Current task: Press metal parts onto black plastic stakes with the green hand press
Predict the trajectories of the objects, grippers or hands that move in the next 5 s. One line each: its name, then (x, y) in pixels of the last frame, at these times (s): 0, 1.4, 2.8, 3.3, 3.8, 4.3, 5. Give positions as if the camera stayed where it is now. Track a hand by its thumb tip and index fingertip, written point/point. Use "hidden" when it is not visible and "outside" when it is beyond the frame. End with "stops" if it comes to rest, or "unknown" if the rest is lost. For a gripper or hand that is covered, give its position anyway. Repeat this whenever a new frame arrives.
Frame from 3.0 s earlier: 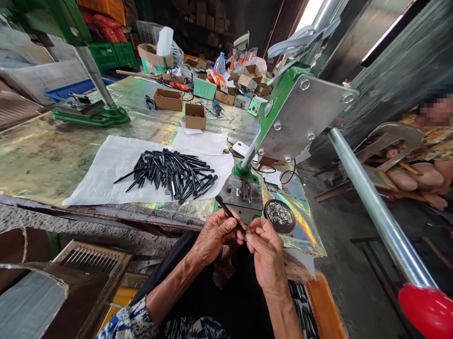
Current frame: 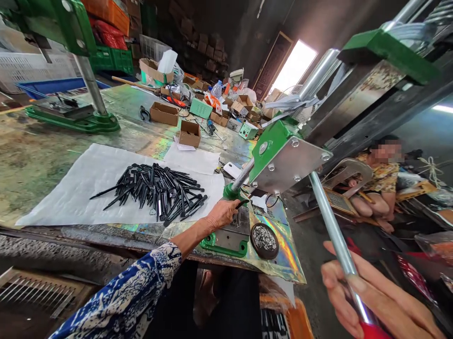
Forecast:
steel press lever with red knob: (341, 250) (291, 227) hidden hidden (311, 237) (325, 243) (353, 255)
black plastic stake: (239, 204) (237, 205) (243, 204) (239, 203) (185, 210) hidden hidden
left hand: (234, 213)/(239, 210) (236, 212)/(239, 210) (236, 214)/(237, 210) (233, 214)/(233, 212) (187, 215)/(189, 218) (186, 217)/(192, 213) (198, 217)/(198, 214)
right hand: (346, 273)/(339, 257) (275, 242)/(276, 241) unknown

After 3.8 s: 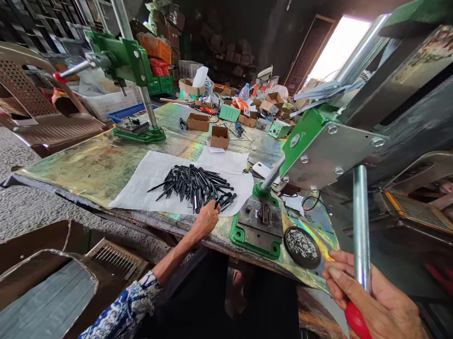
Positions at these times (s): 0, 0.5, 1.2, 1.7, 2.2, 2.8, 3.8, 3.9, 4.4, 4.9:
steel press lever with red knob: (362, 240) (383, 248) (429, 264) stops
pair of black plastic stakes: hidden hidden (225, 203) (229, 216) (239, 221) (246, 223) (251, 227) stops
left hand: (218, 209)/(220, 211) (218, 211)/(222, 208) (228, 210)/(228, 208) (231, 222)/(230, 214) (245, 227)/(240, 221) (256, 229)/(251, 228) (260, 228)/(252, 227) stops
right hand: (329, 269)/(330, 256) (364, 284)/(349, 264) (410, 267)/(364, 266) (309, 254)/(306, 252) (308, 251)/(303, 248) (310, 248)/(306, 251) (272, 247)/(268, 235) stops

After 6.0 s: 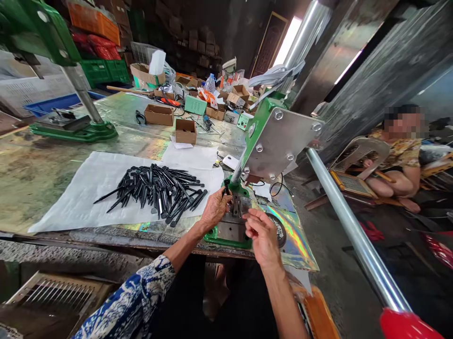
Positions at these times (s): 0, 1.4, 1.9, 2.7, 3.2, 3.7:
steel press lever with red knob: (357, 234) (355, 231) (326, 227) (300, 216) (293, 214) (296, 212)
pair of black plastic stakes: (227, 191) (237, 193) (240, 195) (243, 195) (238, 198) (240, 193)
right hand: (249, 217)/(250, 211) (368, 241)/(337, 228) (312, 249)/(304, 239) (273, 231)/(279, 232) (273, 225)/(278, 226) (276, 228)/(279, 227)

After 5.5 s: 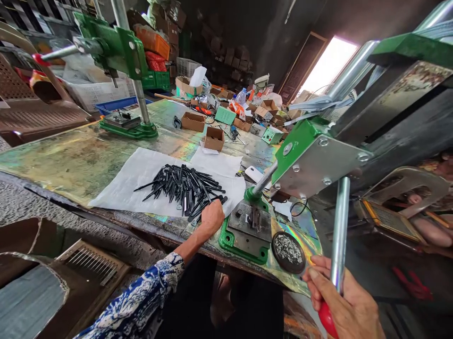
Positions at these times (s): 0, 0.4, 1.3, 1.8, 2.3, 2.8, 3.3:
steel press lever with red knob: (339, 248) (359, 254) (406, 275) stops
small bunch of black plastic stakes: hidden hidden (221, 201) (221, 208) (219, 205) (230, 210) (242, 219)
left hand: (217, 209)/(219, 208) (220, 212)/(219, 210) (221, 206)/(218, 208) (226, 212)/(223, 214) (227, 206)/(221, 209) (243, 212)/(237, 215) (254, 221)/(246, 227)
right hand: (308, 263)/(311, 260) (336, 284)/(324, 272) (299, 257)/(295, 258) (293, 258)/(289, 258) (295, 257)/(292, 258) (294, 257)/(292, 259) (294, 254)/(295, 257)

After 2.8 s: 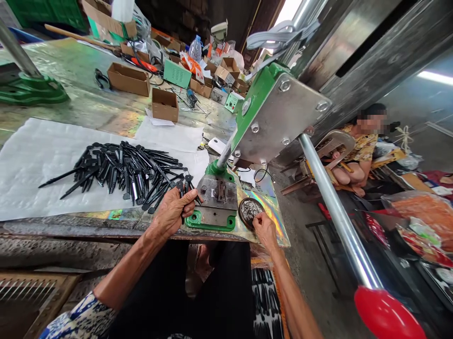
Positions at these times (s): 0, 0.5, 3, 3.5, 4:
small bunch of black plastic stakes: (187, 191) (202, 198) (205, 187) (215, 179) (215, 179)
left hand: (202, 190)/(197, 195) (215, 198)/(208, 205) unknown
right hand: (257, 219)/(256, 220) (257, 216)/(258, 218) (219, 209)/(220, 199) (232, 219)/(232, 208) (250, 229)/(249, 218)

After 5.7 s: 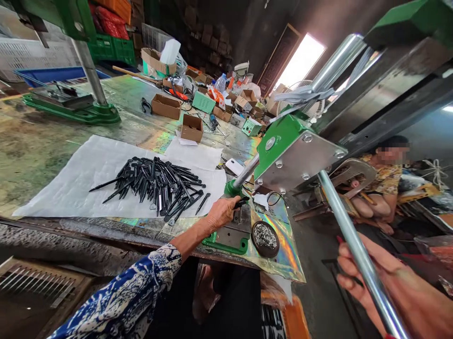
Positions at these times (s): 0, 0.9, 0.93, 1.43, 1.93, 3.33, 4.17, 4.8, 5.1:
steel press lever with red knob: (361, 256) (310, 237) (309, 237) (313, 229) (304, 235) (315, 233) (336, 246) (363, 258) (363, 258)
small bunch of black plastic stakes: (240, 202) (246, 203) (246, 203) (251, 202) (242, 203) (181, 205) hidden hidden hidden
few black plastic stakes: hidden hidden hidden hidden hidden hidden hidden (195, 206) (190, 223)
left hand: (238, 208)/(241, 203) (237, 211)/(244, 205) (237, 211)/(244, 205) (236, 211)/(245, 206) (237, 209)/(241, 203) (191, 209)/(191, 205) (198, 208)/(197, 208) (203, 212)/(200, 210) (204, 212)/(200, 211)
right hand: (353, 257)/(341, 237) (282, 247)/(290, 243) (281, 246)/(289, 243) (278, 239)/(288, 240) (285, 248)/(289, 245) (287, 258)/(291, 249) (317, 273)/(300, 265) (269, 241)/(267, 242) (267, 243)/(264, 245)

